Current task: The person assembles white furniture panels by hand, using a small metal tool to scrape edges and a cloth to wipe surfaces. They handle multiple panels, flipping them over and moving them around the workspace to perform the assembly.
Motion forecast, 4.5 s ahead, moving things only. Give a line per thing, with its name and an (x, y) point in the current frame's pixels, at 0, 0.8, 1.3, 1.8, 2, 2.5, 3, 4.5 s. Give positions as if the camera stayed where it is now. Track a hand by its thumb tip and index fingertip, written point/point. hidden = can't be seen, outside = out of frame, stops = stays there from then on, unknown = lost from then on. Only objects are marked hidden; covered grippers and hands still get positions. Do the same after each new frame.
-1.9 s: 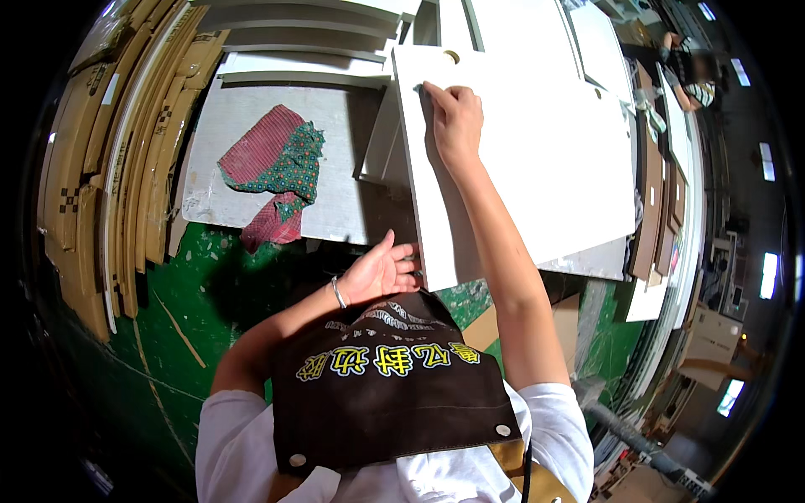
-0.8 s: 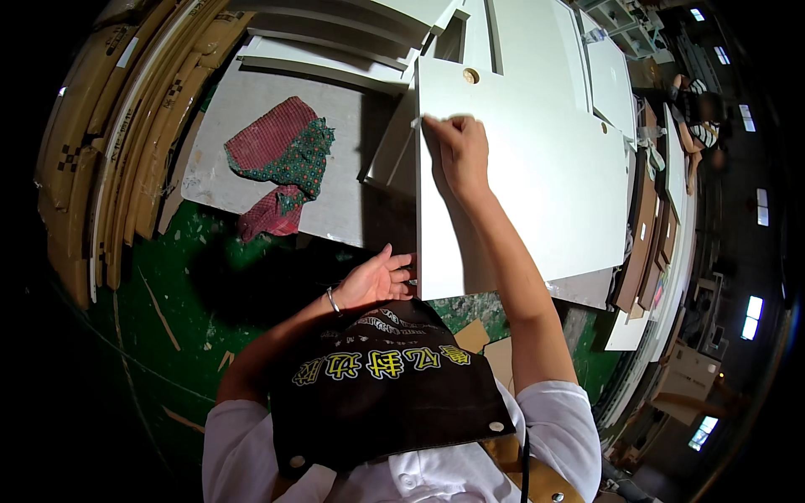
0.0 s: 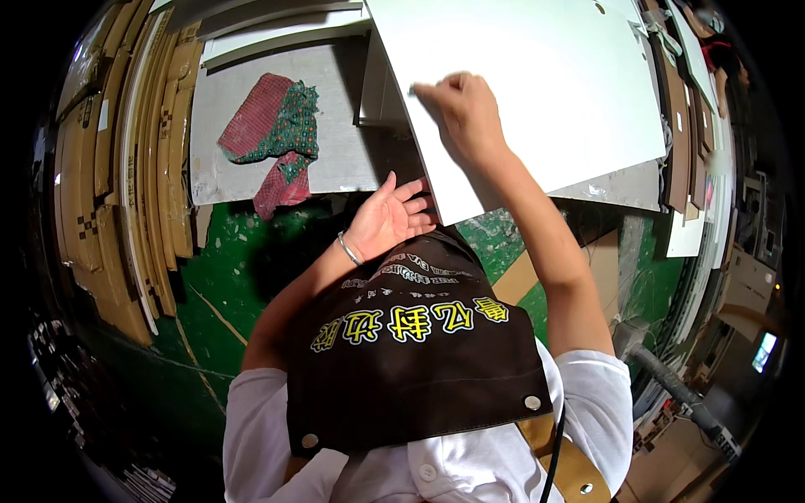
large white panel with two hinge holes: (528, 75) (548, 77) (538, 71) (510, 66) (514, 67) (546, 68) (541, 70) outside
small metal scraper blade: (414, 91) (443, 140) outside (606, 9) (621, 57) (633, 217) hidden outside
left hand: (388, 171)/(431, 183) (384, 164)/(420, 178) (389, 181)/(407, 185) (362, 207)/(379, 197) (365, 206)/(383, 191) (336, 101)/(338, 93) outside/(384, 9) (153, 85)/(178, 95)
right hand: (433, 105)/(421, 93) (455, 150)/(454, 136) (405, 1)/outside (605, 17)/(603, 15) (649, 56)/(648, 52) (633, 200)/(622, 194) (565, 193)/(560, 181) outside

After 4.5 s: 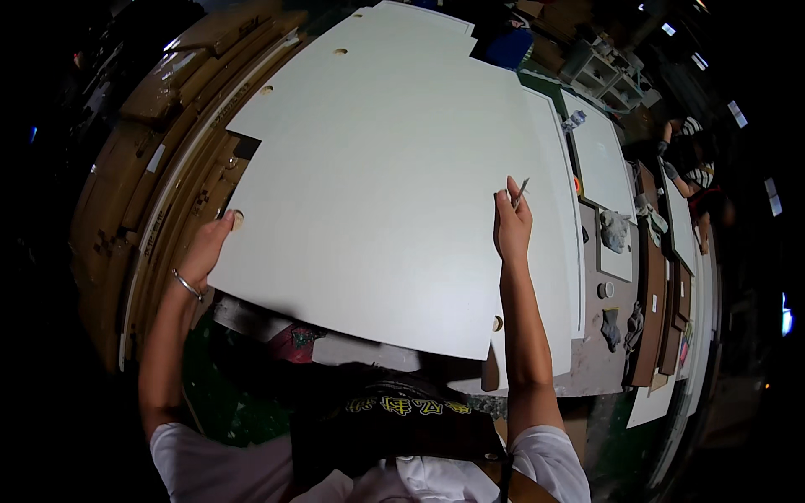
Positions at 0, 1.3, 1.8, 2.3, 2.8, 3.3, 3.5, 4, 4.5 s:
small metal scraper blade: (521, 191) (580, 330) (580, 372) (557, 382) (529, 394) (453, 272) (450, 270) stops
red and green patterned cloth: (294, 341) (294, 341) (218, 175) (313, 123) (405, 324) (326, 301) (324, 303) stops
left hand: (231, 211)/(246, 230) (291, 317)/(287, 295) (205, 192)/(210, 169) (389, 115)/(410, 109) (345, 349)/(350, 343) (293, 317)/(300, 319) (287, 316)/(295, 317) stops
right hand: (502, 192)/(507, 180) (573, 316)/(571, 307) (579, 359)/(579, 347) (565, 417)/(567, 409) (523, 391)/(527, 378) (455, 297)/(457, 272) (450, 293)/(452, 267) stops

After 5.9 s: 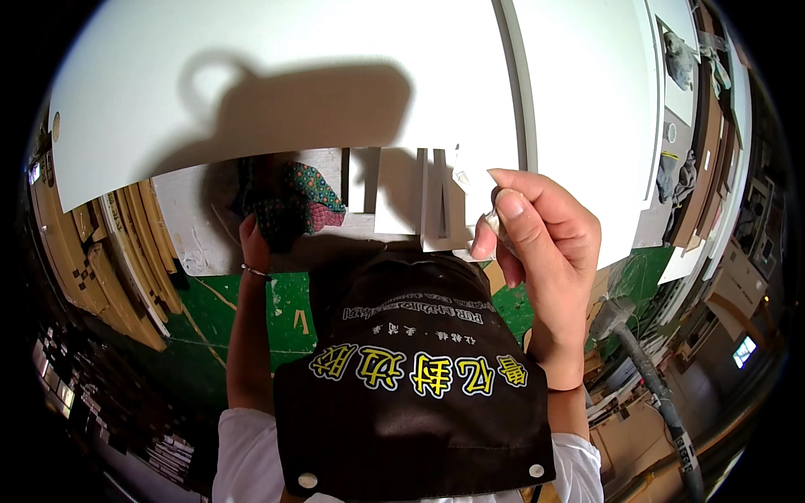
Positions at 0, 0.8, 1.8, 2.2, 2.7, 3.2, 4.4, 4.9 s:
small metal scraper blade: (488, 221) (482, 144) (474, 151) (588, 148) (507, 141) (508, 228) (405, 281) (377, 280)
red and green patterned cloth: (292, 199) (290, 199) (290, 200) (291, 201) (292, 200) (297, 200) (286, 223) (286, 223)
left hand: (261, 213)/(270, 212) (260, 214)/(268, 210) (259, 216)/(268, 210) (262, 215)/(270, 208) (260, 216)/(268, 208) (272, 219)/(278, 216) (124, 188)/(90, 173) (104, 192)/(97, 185)
right hand: (506, 196)/(476, 178) (516, 189)/(500, 148) (512, 197)/(497, 157) (519, 155)/(535, 131) (449, 185)/(471, 185) (462, 221)/(445, 176) (396, 271)/(406, 258) (367, 270)/(380, 259)

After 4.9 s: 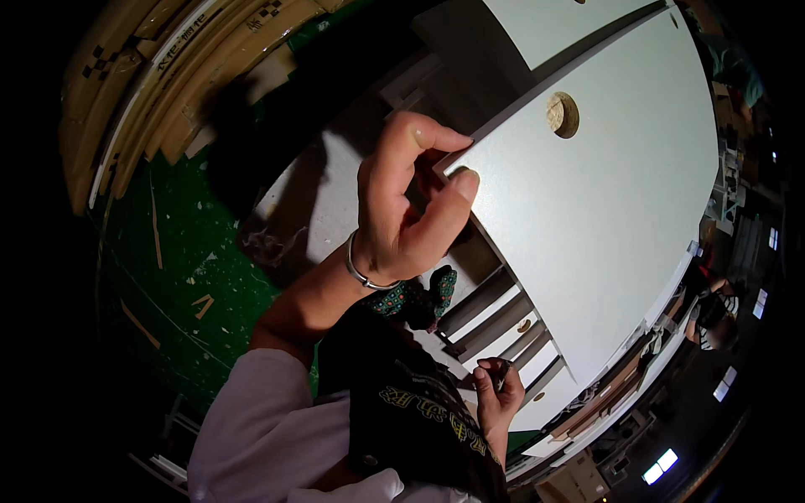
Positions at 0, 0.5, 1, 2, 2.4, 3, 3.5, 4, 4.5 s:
small metal scraper blade: (475, 377) (474, 377) (484, 392) (270, 397) (298, 374) (369, 278) (395, 226) (402, 211) (383, 192)
left hand: (469, 177)/(456, 144) (377, 144)/(380, 146) (324, 184)/(324, 157) (338, 211)/(342, 182) (335, 205)/(342, 175) (403, 94)/(463, 48) (479, 111)/(538, 114) (472, 107)/(523, 135) (475, 106)/(523, 135)
right hand: (476, 369)/(481, 365) (473, 368)/(477, 363) (471, 399)/(457, 394) (263, 411)/(239, 347) (285, 375)/(308, 366) (320, 273)/(383, 283) (336, 223)/(395, 225) (344, 211)/(401, 208) (325, 211)/(390, 202)

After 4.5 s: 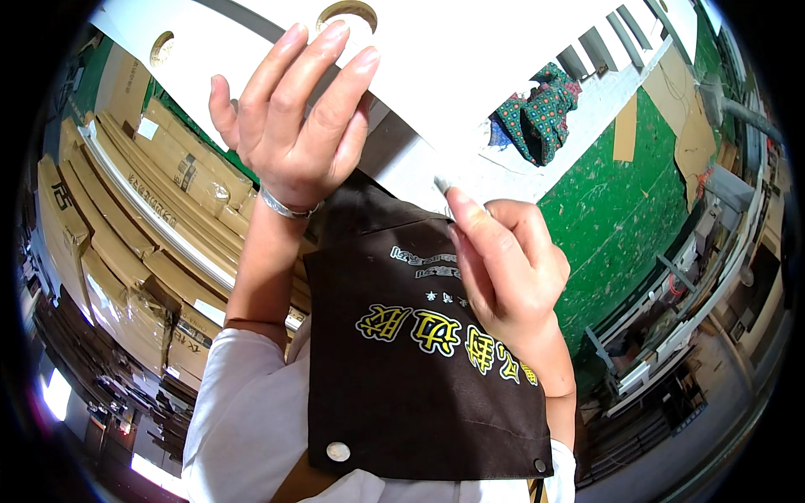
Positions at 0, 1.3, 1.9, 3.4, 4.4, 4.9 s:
small metal scraper blade: (444, 187) (453, 175) (449, 179) (524, 133) (533, 118) (564, 185)
left hand: (345, 99)/(368, 55) (340, 100)/(369, 58) (344, 93)/(377, 61) (340, 99)/(372, 58) (404, 214)/(393, 209) (489, 161)/(529, 129)
right hand: (458, 230)/(454, 192) (458, 222)/(455, 186) (462, 224)/(454, 189) (453, 143)/(489, 145) (525, 128)/(538, 121) (560, 187)/(561, 173)

